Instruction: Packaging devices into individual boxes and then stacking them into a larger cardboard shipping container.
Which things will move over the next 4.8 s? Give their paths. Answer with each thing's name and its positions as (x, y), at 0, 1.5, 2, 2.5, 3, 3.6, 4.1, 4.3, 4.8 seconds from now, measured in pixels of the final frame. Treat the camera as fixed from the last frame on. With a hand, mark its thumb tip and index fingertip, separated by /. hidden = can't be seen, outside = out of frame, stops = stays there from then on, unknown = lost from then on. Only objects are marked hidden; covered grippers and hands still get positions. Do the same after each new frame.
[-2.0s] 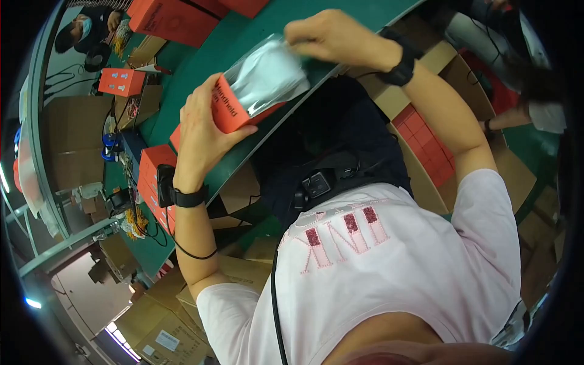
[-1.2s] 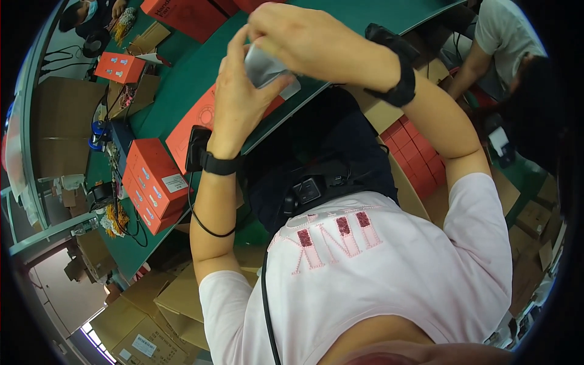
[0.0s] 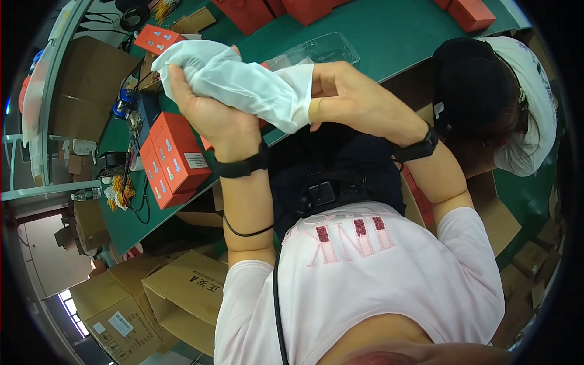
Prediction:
orange handheld fan box: (208, 141) (208, 141) (208, 141) (208, 141) (208, 141) (208, 141) (235, 104) (249, 96) (256, 69)
clear plastic tray: (315, 55) (315, 55) (315, 55) (315, 55) (315, 55) (315, 55) (315, 55) (315, 55) (226, 8)
grey fan in white sleeve: (233, 82) (259, 86) (265, 39) (284, 46) (272, 71) (328, 65) (294, 75) (307, 66) (229, 21)
left hand: (164, 72)/(185, 47) (196, 71)/(219, 53) (331, 63)/(224, 39) (298, 44)/(300, 32) (315, 108)/(319, 82) (295, 104)/(248, 31) (296, 108)/(251, 45) (278, 108)/(236, 53) (269, 75)/(210, 32)
right hand: (289, 112)/(270, 87) (307, 112)/(284, 94) (315, 82)/(320, 52) (321, 115)/(330, 40) (336, 131)/(326, 127) (350, 78)/(323, 53) (281, 80)/(265, 53) (317, 27)/(336, 17) (285, 30)/outside

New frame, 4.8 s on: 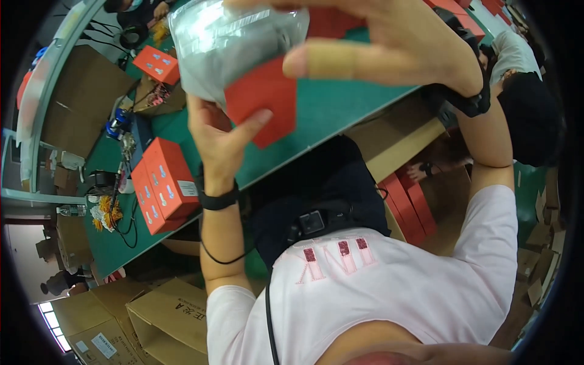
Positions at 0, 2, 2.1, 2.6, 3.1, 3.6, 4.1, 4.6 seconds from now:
orange handheld fan box: (260, 105) (254, 51) (227, 84) hidden hidden hidden hidden hidden
orange handheld fan box: (170, 179) (170, 179) (170, 179) (191, 168) (164, 141) (239, 115) (254, 142) (261, 153)
left hand: (270, 110)/(216, 62) (231, 210)/(215, 200) (225, 214)/(204, 205) (241, 213)/(193, 214) (216, 154)/(126, 187) (246, 129)/(209, 91) (286, 156)/(269, 95) (290, 167)/(282, 120)
right hand: (302, 77)/outside (252, 41)/(205, 7) (188, 96)/(147, 59) (194, 141)/(195, 123) (232, 126)/(237, 106) (285, 124)/(272, 88) (296, 153)/(278, 104) (297, 139)/(293, 118)

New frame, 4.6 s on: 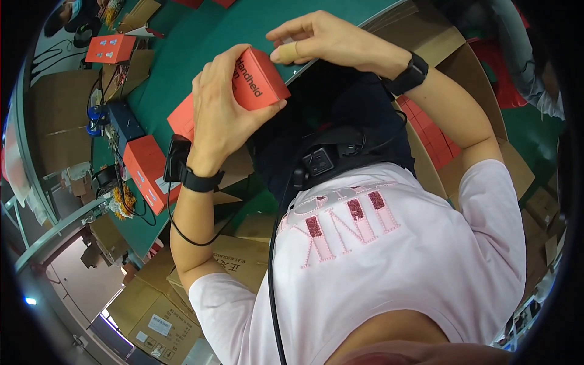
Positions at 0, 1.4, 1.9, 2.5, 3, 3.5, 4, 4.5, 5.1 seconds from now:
orange handheld fan box: (235, 93) (226, 74) (227, 70) (212, 70) (216, 75) (210, 78) (244, 79) (162, 127) (162, 127)
clear plastic tray: hidden (252, 63) (265, 55) (249, 59) (253, 62) (257, 38) (267, 23) stops
grey fan in white sleeve: hidden hidden hidden hidden (251, 64) (254, 40) (233, 49) (217, 14) (153, 66)
left hand: (276, 99)/(248, 47) (268, 96)/(224, 35) (266, 96)/(226, 34) (252, 90)/(218, 33) (256, 94)/(225, 37) (244, 94)/(212, 41) (253, 53)/(222, 14) (253, 50)/(205, 16) (90, 87)/(112, 50)
right hand: (276, 64)/(270, 40) (300, 61)/(281, 63) (279, 75)/(238, 30) (265, 77)/(220, 51) (261, 73)/(236, 46) (299, 24)/(286, 9) (224, 32)/(227, 29) (223, 3)/outside outside

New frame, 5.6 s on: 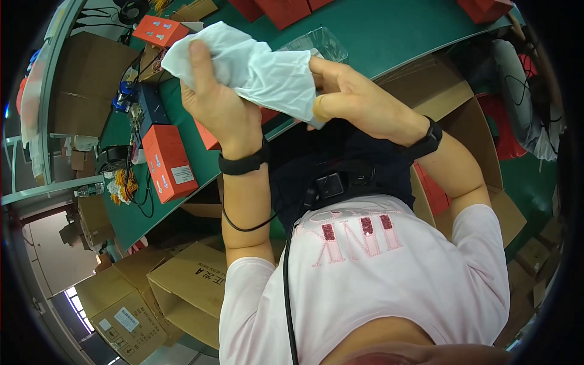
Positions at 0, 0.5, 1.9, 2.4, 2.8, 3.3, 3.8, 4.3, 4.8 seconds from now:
orange handheld fan box: (214, 130) (214, 130) (214, 130) (214, 130) (214, 130) (214, 130) (214, 130) (240, 102) (241, 99)
grey fan in white sleeve: (248, 71) (242, 75) (269, 42) (295, 12) (286, 42) (261, 62) (365, 145) (310, 64) (316, 57)
left hand: (185, 50)/(206, 36) (156, 75)/(185, 44) (312, 50)/(284, 33) (304, 52)/(295, 29) (292, 46)/(304, 32) (276, 64)/(280, 48) (324, 140)/(330, 98) (293, 105)/(266, 63) (289, 107)/(270, 65)
right hand: (300, 95)/(276, 78) (311, 95)/(289, 81) (329, 73)/(325, 44) (343, 62)/(334, 31) (331, 97)/(321, 44) (328, 106)/(322, 61) (376, 154)/(337, 115) (311, 67)/(317, 56) (307, 48)/(315, 36)

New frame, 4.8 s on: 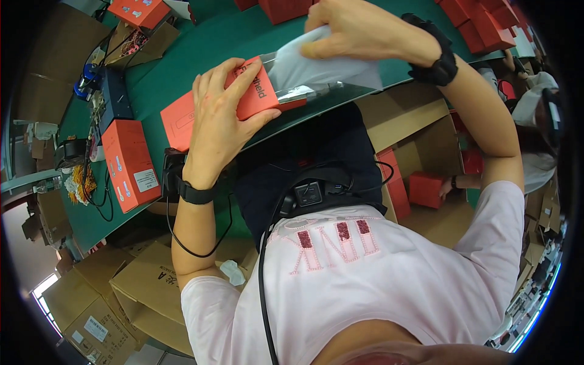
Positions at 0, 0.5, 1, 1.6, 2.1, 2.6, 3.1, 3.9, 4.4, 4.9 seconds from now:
orange handheld fan box: (224, 102) (230, 101) (284, 66) (264, 84) (253, 67) outside outside hidden hidden hidden
clear plastic tray: (310, 82) (310, 82) outside (251, 75) hidden hidden hidden hidden hidden hidden
grey fan in white sleeve: (315, 64) (306, 68) (276, 2) hidden hidden hidden hidden hidden hidden hidden
orange handheld fan box: (130, 165) (130, 165) (130, 165) (130, 165) (130, 165) (130, 165) (133, 164) (153, 153) (213, 102) (237, 131)
left hand: (272, 113)/(259, 64) (265, 112)/(237, 53) (299, 75)/(217, 0) (303, 76)/(239, 29) (323, 89)/(234, 40) (133, 181)/(96, 198) (137, 182)/(111, 196) (185, 143)/(79, 136) (200, 153)/(214, 83) (269, 149)/(279, 95)
right hand: (308, 53)/(317, 39) (311, 29)/(328, 9) (382, 77)/outside (266, 76)/(247, 11) (266, 85)/(251, 25) outside outside (356, 22)/outside (277, 112)/(270, 75) (296, 122)/(301, 82)

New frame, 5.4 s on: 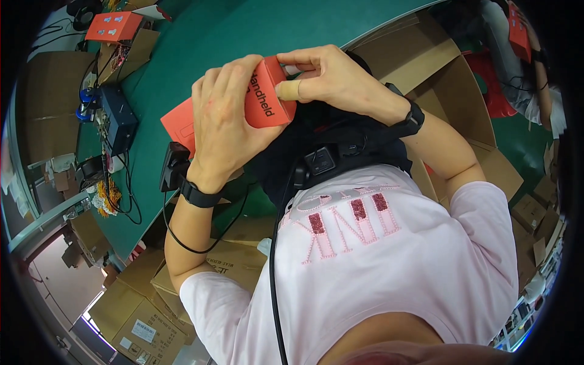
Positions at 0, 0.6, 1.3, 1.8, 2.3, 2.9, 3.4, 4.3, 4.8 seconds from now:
orange handheld fan box: (235, 105) (219, 101) (218, 101) (197, 86) (171, 110) (182, 108) stops
clear plastic tray: hidden (243, 90) (258, 87) (238, 36) (253, 23) stops
grey fan in white sleeve: hidden hidden (250, 89) (235, 42) (234, 50) (192, 23) (171, 63) (179, 65) (199, 54)
left hand: (279, 110)/(263, 61) (255, 116)/(221, 60) (255, 121)/(208, 53) (228, 96)/(189, 47) (245, 67)/(201, 20) (235, 25)/outside (95, 78)/(123, 37) (86, 103)/(98, 64) (124, 69)/(148, 32)
right hand: (279, 95)/(272, 65) (302, 51)/(281, 40) (268, 103)/(236, 59) (281, 36)/(277, 27) (244, 23)/(246, 19) (169, 1)/outside (259, 36)/(238, 25) (242, 80)/(238, 78) (256, 79)/(240, 72)

